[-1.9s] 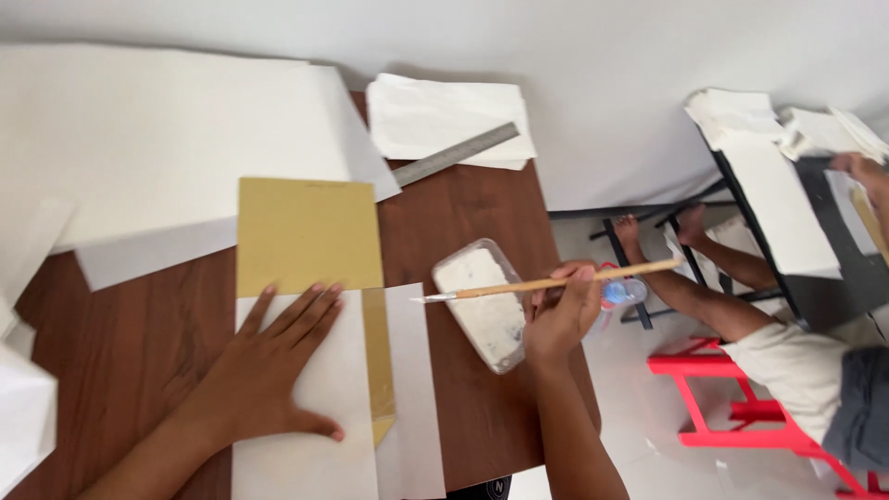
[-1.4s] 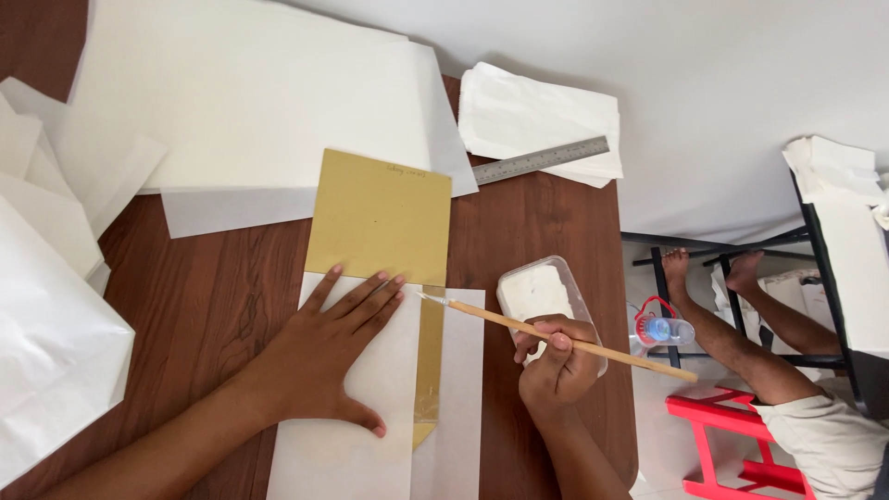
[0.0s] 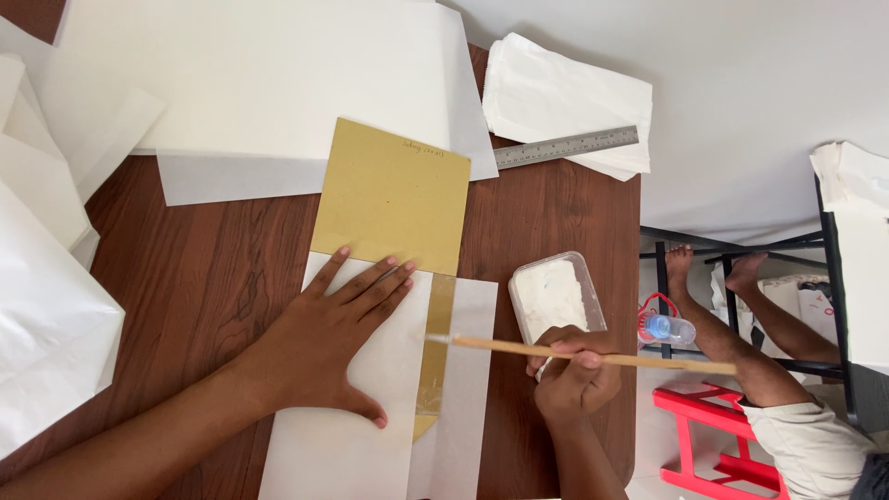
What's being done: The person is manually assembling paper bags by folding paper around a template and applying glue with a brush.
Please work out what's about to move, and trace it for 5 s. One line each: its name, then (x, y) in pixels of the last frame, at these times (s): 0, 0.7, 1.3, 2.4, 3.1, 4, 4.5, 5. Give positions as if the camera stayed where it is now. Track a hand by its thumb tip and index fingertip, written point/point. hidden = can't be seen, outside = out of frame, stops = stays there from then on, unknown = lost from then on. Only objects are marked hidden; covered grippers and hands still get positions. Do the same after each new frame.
wooden-handled glue brush: (581, 356) (579, 374) (533, 428) (556, 367) (639, 444) (705, 380) (722, 399) (643, 381)
right hand: (591, 353)/(560, 349) (579, 377)/(553, 364) (556, 457)/(543, 435) (559, 365)/(530, 373) (643, 453)/(595, 421) (712, 371)/(669, 353) (729, 399)/(680, 367) (675, 385)/(630, 382)

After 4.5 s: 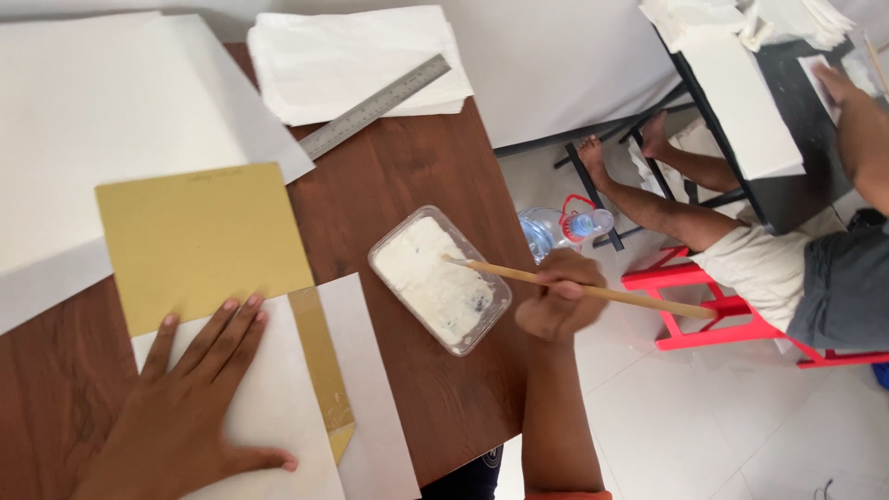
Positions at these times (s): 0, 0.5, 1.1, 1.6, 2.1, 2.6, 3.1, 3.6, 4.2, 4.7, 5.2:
wooden-handled glue brush: (579, 287) (504, 306) (482, 384) (476, 396) (466, 391) (442, 397) (463, 384) (444, 419) (451, 429) (417, 451) (483, 364)
left hand: (296, 465)/(260, 310) (315, 454)/(259, 308) (319, 456)/(258, 301) (319, 454)/(257, 301) stops
right hand: (576, 287)/(543, 274) (526, 298)/(498, 312) (467, 396)/(452, 394) (462, 408)/(448, 405) (453, 405)/(438, 405) (475, 409)/(447, 391) (456, 393)/(437, 403) (474, 445)/(448, 419) (486, 440)/(460, 429) (431, 460)/(417, 454) (488, 366)/(458, 375)

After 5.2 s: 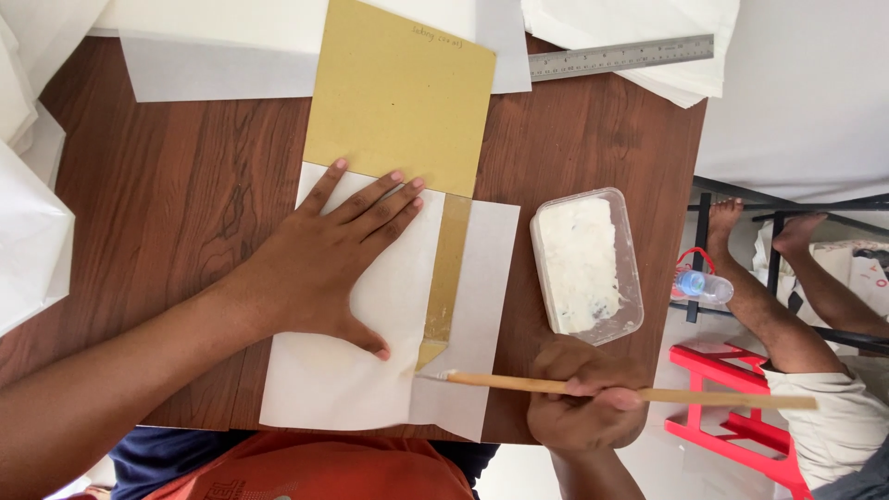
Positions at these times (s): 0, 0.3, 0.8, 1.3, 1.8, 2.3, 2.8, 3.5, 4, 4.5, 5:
wooden-handled glue brush: (618, 392) (592, 415) (536, 468) outside outside outside outside outside outside outside outside
left hand: (390, 362)/(421, 199) (390, 363)/(418, 199) (377, 360)/(409, 222) (372, 364)/(400, 233) (373, 365)/(399, 231) (377, 360)/(400, 231) (375, 364)/(401, 234) (374, 360)/(394, 230) stops
right hand: (628, 399)/(578, 384) (602, 423)/(554, 395) (581, 472)/(533, 451) outside outside outside outside outside outside outside outside/(489, 486)

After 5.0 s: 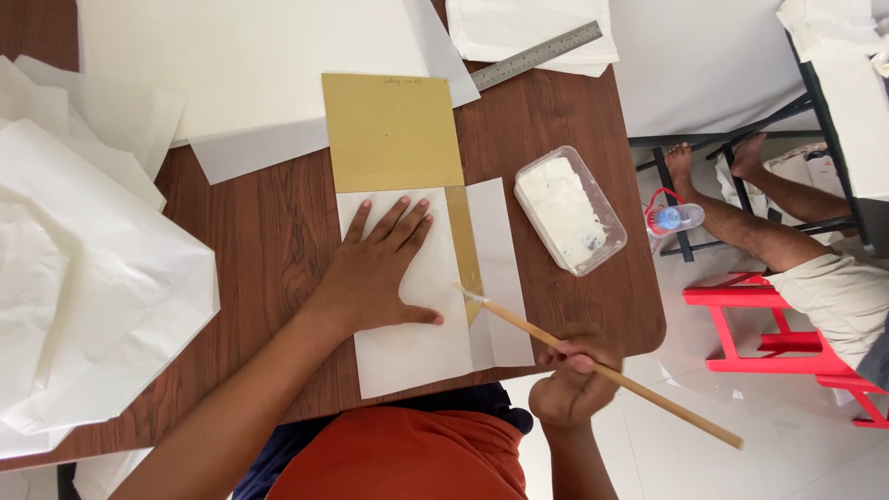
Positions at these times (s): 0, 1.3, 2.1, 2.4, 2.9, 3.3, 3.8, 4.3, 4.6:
wooden-handled glue brush: (600, 368) (615, 221) stops
white paper sheet folded into a bag: (432, 286) (432, 286) (432, 286) (423, 294) (414, 293) stops
right hand: (583, 360)/(562, 350) (639, 211)/(625, 243) (507, 269)/(507, 271) (478, 257)/(489, 262) (459, 255)/(464, 257) (454, 249)/(463, 254) stops

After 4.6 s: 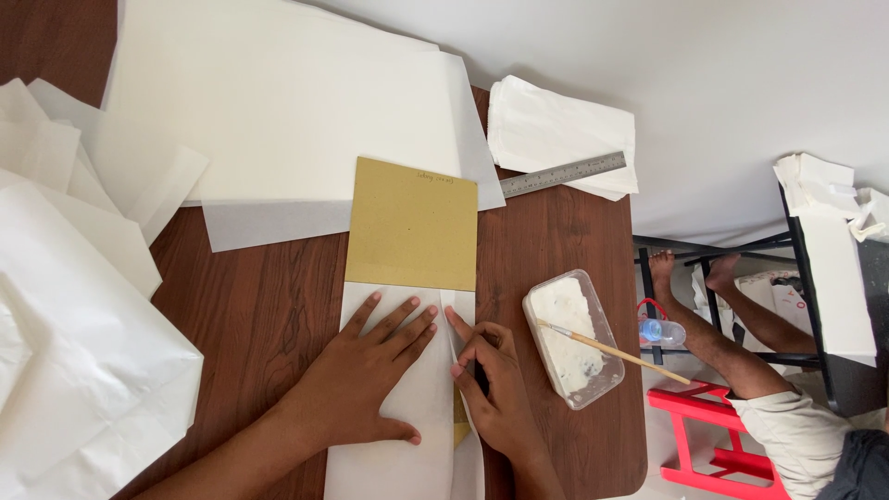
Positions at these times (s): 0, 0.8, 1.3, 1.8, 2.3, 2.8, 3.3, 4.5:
left hand: (421, 443)/(435, 325) (420, 443)/(434, 327) (421, 441)/(433, 326) (423, 379)/(435, 322) (420, 339)/(440, 312) (415, 337)/(439, 309) (414, 343)/(416, 351) outside/(397, 460)
right hand: (453, 363)/(466, 376) (454, 368)/(468, 376) (465, 360)/(456, 364) (457, 342)/(460, 319) (457, 410)/(444, 383) outside/(427, 496) outside/(487, 484) (519, 465)/(500, 449)

